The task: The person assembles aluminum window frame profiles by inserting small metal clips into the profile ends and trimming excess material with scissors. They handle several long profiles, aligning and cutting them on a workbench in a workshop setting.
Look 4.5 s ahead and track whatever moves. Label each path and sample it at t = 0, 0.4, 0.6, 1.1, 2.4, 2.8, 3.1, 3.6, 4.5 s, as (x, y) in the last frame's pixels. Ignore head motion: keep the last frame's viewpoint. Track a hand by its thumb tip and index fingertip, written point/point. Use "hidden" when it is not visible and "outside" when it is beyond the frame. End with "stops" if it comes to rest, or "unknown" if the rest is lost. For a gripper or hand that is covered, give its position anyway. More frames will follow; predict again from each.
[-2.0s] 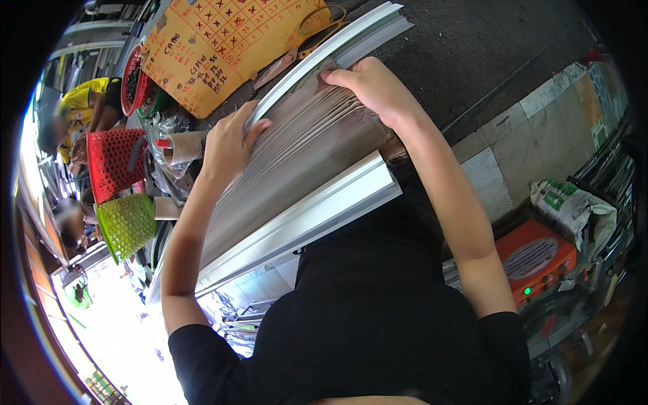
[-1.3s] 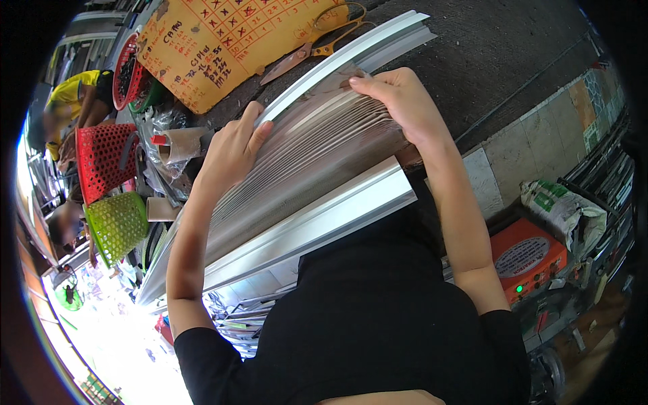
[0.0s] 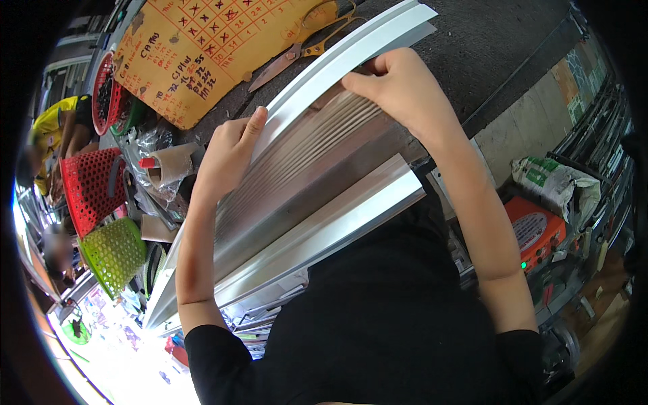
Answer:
long white aluminum profile: (289, 104) (288, 116) (290, 118) (287, 147) (306, 122) (348, 77) (339, 79) (344, 76) (352, 109)
pleated gray mesh screen: (289, 177) (289, 177) (290, 176) (298, 184) (296, 167) (323, 165) stops
left hand: (269, 113)/(252, 140) (264, 110)/(252, 143) (271, 121)/(256, 141) (306, 159)/(271, 143) (298, 132)/(275, 130) (341, 64)/(321, 93) (315, 70)/(314, 93) (328, 64)/(335, 87) (381, 69)/(369, 114)
right hand: (341, 79)/(353, 86) (343, 78)/(345, 82) (354, 82)/(356, 88) (489, 8)/(438, 5) (360, 101)/(358, 98) (392, 87)/(390, 87) (416, 74)/(398, 72) (421, 89)/(403, 93) (356, 12)/(351, 3)

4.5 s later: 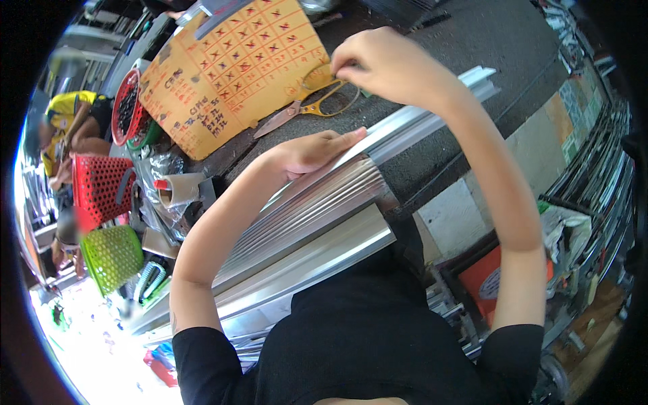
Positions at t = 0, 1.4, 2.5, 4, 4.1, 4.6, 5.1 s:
long white aluminum profile: (339, 162) (344, 164) (350, 167) (384, 162) (386, 162) (380, 165) (362, 165)
gold-handled scissors: (307, 106) (445, 86) (461, 78) (462, 94) (461, 92) (483, 90) (414, 35)
left hand: (365, 130)/(356, 167) (374, 136)/(346, 164) (373, 139)/(338, 166) (368, 146)/(348, 173) (368, 146)/(345, 176) (372, 142)/(344, 178) (367, 143)/(340, 173)
right hand: (347, 78)/(345, 68) (464, 57)/(452, 49) (493, 57)/(483, 42) (489, 96)/(501, 63) (486, 94)/(496, 59) (494, 93)/(498, 56) (447, 45)/(441, 30)

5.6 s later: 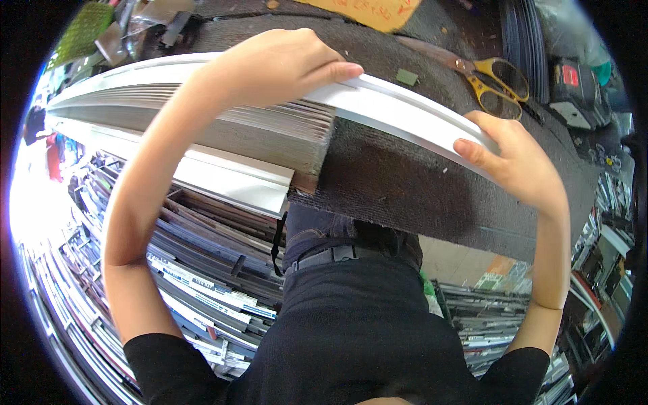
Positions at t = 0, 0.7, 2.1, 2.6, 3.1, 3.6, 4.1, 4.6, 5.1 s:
long white aluminum profile: (324, 96) (156, 72) (112, 82) (103, 71) outside outside outside (47, 104) (48, 106)
pleated gray mesh screen: (238, 132) (238, 132) (238, 132) (238, 132) (238, 132) (238, 132) (238, 132) (238, 132) (42, 114)
left hand: (353, 76)/(324, 72) (176, 122)/(156, 120) (175, 125)/(172, 114) (132, 183)/(122, 175) (81, 187)/(76, 185) (69, 212)/(70, 209) (44, 177)/(45, 174) (40, 157)/(41, 154) (41, 110)/(44, 104)
right hand: (449, 151)/(467, 142) (354, 107)/(382, 100) (363, 94)/(390, 76) (365, 56)/(393, 44) (68, 117)/(70, 105) (45, 139)/(47, 132) (45, 113)/(47, 107) (54, 98)/(53, 93) (50, 109)/(49, 103)

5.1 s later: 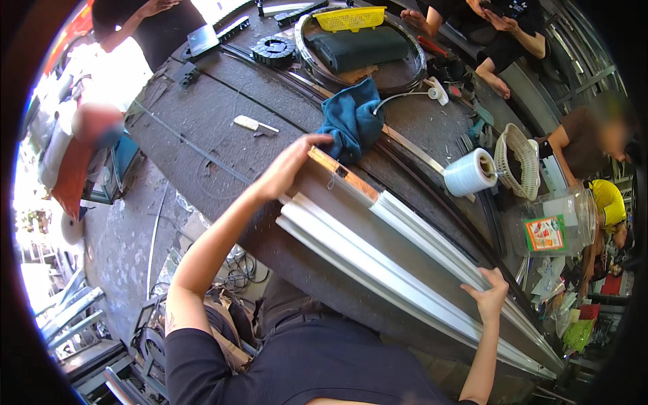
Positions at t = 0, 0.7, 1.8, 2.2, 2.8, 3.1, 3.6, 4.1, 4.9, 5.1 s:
long white aluminum profile: (468, 268) (468, 287) (457, 274) (477, 217) stops
pleated gray mesh screen: (425, 258) (407, 237) (403, 231) (568, 373) stops
left hand: (302, 139)/(325, 134) (312, 158)/(327, 155) (307, 154)/(322, 154) (84, 205)/(77, 169) unknown
right hand: (463, 287)/(479, 270) (472, 301)/(484, 282) (464, 295)/(474, 273) (486, 240)/(479, 230) (330, 216)/(333, 206) (333, 277)/(345, 265) outside outside outside (519, 404)/outside

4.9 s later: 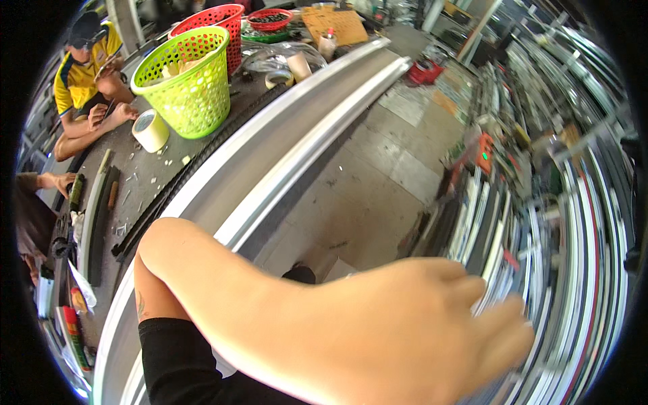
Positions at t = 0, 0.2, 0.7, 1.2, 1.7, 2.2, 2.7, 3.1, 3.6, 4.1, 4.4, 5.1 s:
long white aluminum profile: (233, 150) (233, 150) (233, 150) (357, 54) (370, 45) (374, 40) (371, 45) (370, 46) (380, 44) (385, 42) stops
gold-handled scissors: hidden (381, 31) (381, 31) (381, 31) (381, 31) (381, 31) (381, 31) (384, 17) (402, 32) stops
left hand: (456, 369)/(475, 353) (490, 134)/(494, 124) (441, 55)/(444, 52) (370, 72)/(351, 67) (363, 83)/(346, 76) (383, 55)/(371, 42) (381, 54)/(373, 42) (381, 53)/(375, 43) (383, 54)/(377, 46) (388, 44)/(377, 42) (375, 35)/(377, 44) (378, 37)/(379, 45)
right hand: (390, 294)/(398, 288) (410, 210)/(416, 205) (454, 104)/(453, 103) (381, 49)/(374, 42) (387, 45)/(380, 41) (394, 40)/(387, 36) (384, 33)/(377, 30) (386, 22)/(383, 22) (405, 35)/(407, 35) (401, 33)/(404, 24) (402, 36)/(403, 28) (401, 35)/(401, 31)

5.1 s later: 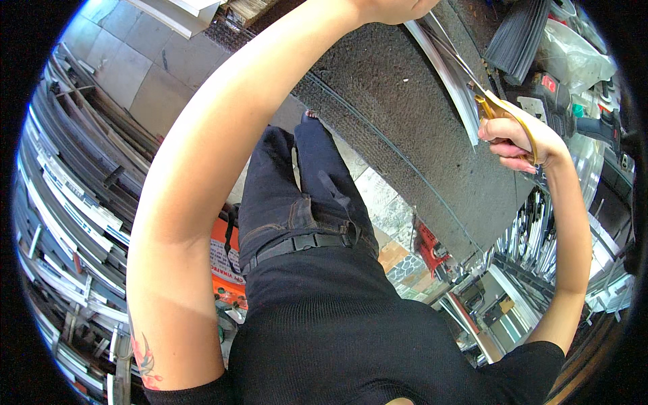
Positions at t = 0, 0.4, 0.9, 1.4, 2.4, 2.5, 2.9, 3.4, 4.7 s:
long white aluminum profile: (430, 46) (430, 44) (423, 42) (442, 64) (448, 56) (448, 60) (437, 44) (436, 38) (420, 30)
gold-handled scissors: (478, 93) (478, 93) (461, 103) (471, 85) (494, 71) (493, 81) (478, 97) (461, 108) (461, 117)
right hand: (480, 131)/(496, 140) (480, 130)/(498, 138) (457, 122)/(459, 146) (475, 107)/(518, 138) (515, 107)/(549, 113) (502, 110)/(534, 124) (479, 122)/(502, 146) (469, 111)/(466, 155) (453, 136)/(467, 148)

